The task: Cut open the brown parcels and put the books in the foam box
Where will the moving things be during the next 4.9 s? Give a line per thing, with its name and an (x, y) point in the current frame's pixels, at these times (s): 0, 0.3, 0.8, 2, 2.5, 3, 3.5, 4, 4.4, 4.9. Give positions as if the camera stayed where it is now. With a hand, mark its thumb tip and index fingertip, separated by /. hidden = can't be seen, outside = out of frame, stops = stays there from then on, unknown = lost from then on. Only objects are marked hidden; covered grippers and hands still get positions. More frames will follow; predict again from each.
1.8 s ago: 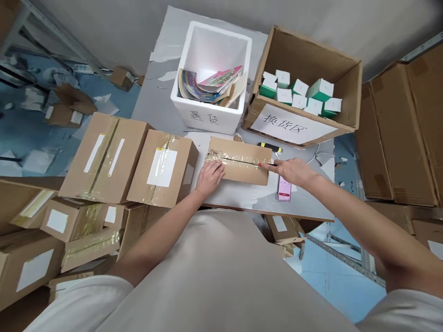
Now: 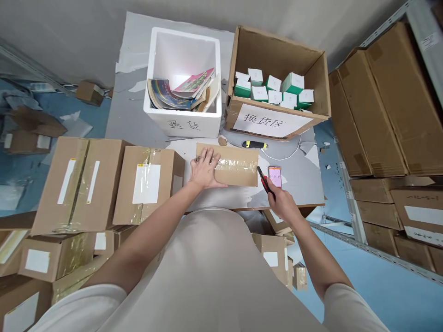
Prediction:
red and black utility knife: (265, 183) (264, 192) (265, 195) (254, 199) (264, 192) (266, 186) (268, 180) (265, 183) (264, 187) (269, 199)
left hand: (226, 183)/(220, 155) (225, 182)/(220, 156) (211, 154)/(205, 140) (210, 168)/(203, 156) (208, 159)/(196, 148) (204, 187)/(191, 175) (226, 193)/(215, 164) stops
right hand: (272, 194)/(267, 178) (271, 203)/(266, 186) (264, 190)/(266, 186) (254, 190)/(253, 184) (262, 186)/(261, 182) unknown

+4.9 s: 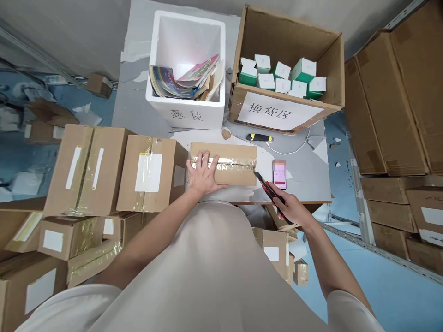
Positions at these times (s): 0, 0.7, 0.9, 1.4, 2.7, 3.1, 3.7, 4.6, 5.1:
small brown taped parcel: (224, 165) (223, 164) (223, 164) (224, 157) (221, 172) (223, 165) (223, 163) (222, 162) (225, 155)
red and black utility knife: (270, 191) (258, 174) (247, 194) stops
white foam wrapping sheet: hidden hidden hidden (210, 166) (210, 166) (210, 166) (210, 166) (210, 165) (220, 168)
left hand: (227, 184)/(218, 156) (217, 189)/(219, 174) (216, 189)/(219, 175) (216, 192)/(220, 176) (189, 177)/(206, 152) (217, 178)/(217, 178) (198, 184)/(203, 141) (195, 183)/(201, 142) (215, 177)/(210, 137)
right hand: (275, 200)/(270, 184) (259, 179)/(265, 169) (251, 164)/(260, 146) (234, 133)/(242, 132) (233, 195)/(225, 187) (226, 173)/(226, 173) (257, 183)/(251, 151) (239, 154)/(236, 156) (246, 148)/(242, 153)

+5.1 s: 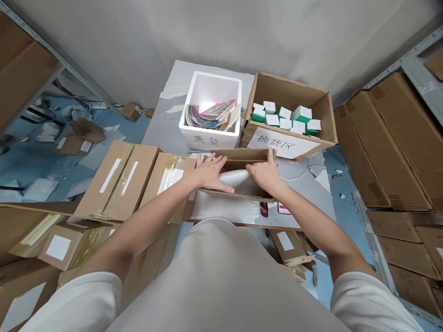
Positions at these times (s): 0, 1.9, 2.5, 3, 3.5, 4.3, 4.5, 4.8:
small brown taped parcel: (239, 174) hidden (261, 199) stops
white and green picture book: hidden (240, 157) (260, 161) (286, 148) (267, 147) (229, 179) (237, 177) (238, 174)
white foam wrapping sheet: (240, 182) (203, 195) (208, 192) (188, 140) (183, 154) stops
right hand: (257, 169)/(252, 174) (252, 164)/(252, 160) (288, 166)/(292, 156) (316, 154)/(317, 143) (293, 152)/(294, 142) (268, 154)/(270, 149) (271, 153)/(273, 150) (278, 150)/(277, 147)

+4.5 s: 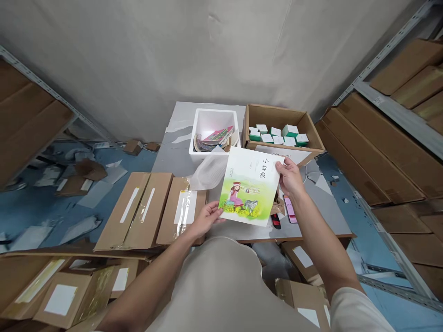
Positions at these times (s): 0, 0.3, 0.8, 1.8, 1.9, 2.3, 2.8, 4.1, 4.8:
small brown taped parcel: (276, 201) (276, 201) (276, 201) (276, 201) (276, 201) (276, 201) (276, 201) (276, 201) (252, 187)
white and green picture book: (250, 186) (251, 183) (238, 184) (256, 190) (256, 185) (237, 171) (239, 176) (221, 135) (221, 135)
white foam wrapping sheet: (209, 172) (209, 172) (209, 172) (209, 172) (209, 172) (209, 172) (209, 172) (219, 167) hidden
left hand: (225, 209)/(227, 201) (223, 206)/(226, 198) (230, 201)/(240, 198) (223, 204)/(228, 201) (229, 205)/(236, 203) (204, 200)/(218, 193) (207, 204)/(210, 196) (207, 185)/(210, 173) unknown
right hand: (276, 161)/(276, 160) (280, 158)/(278, 156) (264, 151)/(263, 147) (274, 144)/(264, 146) unknown

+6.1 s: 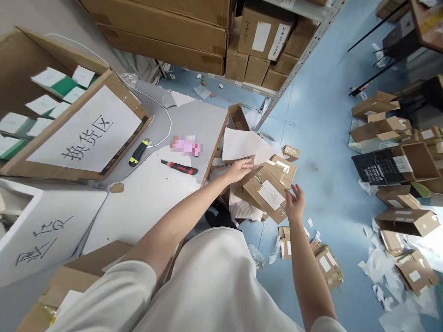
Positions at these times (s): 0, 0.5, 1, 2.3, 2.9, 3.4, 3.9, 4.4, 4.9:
small brown taped parcel: (269, 192) (250, 177) hidden hidden hidden hidden hidden hidden hidden
white foam wrapping sheet: (248, 147) (212, 158) stops
brown taped parcel with white labels: (80, 290) (80, 290) (90, 311) (133, 210) (127, 224) (130, 221) (128, 222) (127, 226) (133, 220)
left hand: (252, 171)/(251, 160) (128, 242)/(119, 235) outside (134, 249)/(123, 247) (87, 266)/(113, 256) (96, 277)/(111, 262) (128, 268)/(133, 259) (82, 277)/(107, 272) (121, 274)/(119, 265)
right hand: (288, 192)/(296, 185) (210, 173)/(206, 168) (50, 298)/(41, 285) (164, 196)/(158, 190) (123, 195)/(148, 195) unknown

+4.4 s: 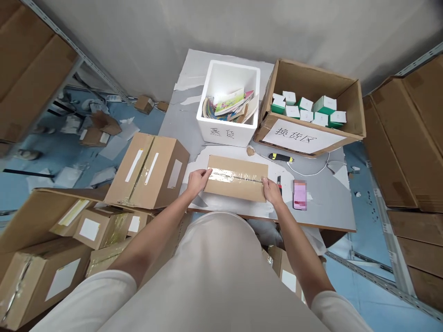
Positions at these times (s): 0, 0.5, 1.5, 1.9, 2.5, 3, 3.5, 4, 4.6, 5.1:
red and black utility knife: (279, 186) (279, 186) (279, 186) (279, 186) (279, 186) (279, 186) (278, 188) (280, 166) (225, 168) (242, 171)
left hand: (211, 170)/(209, 178) (208, 188)/(208, 180) (210, 174)/(210, 177) (205, 185)/(207, 179) (207, 186)/(207, 186) (215, 178)/(208, 181) (215, 180)/(205, 170) (224, 193)/(229, 182) (224, 192)/(228, 181) (228, 193)/(233, 184)
right hand: (263, 177)/(259, 185) (262, 198)/(264, 186) (261, 179)/(260, 186) (265, 191)/(264, 183) (261, 193)/(260, 195) (261, 178)/(262, 187) (270, 194)/(279, 188) (277, 176)/(280, 162) (231, 173)/(216, 168) (246, 178)/(231, 173)

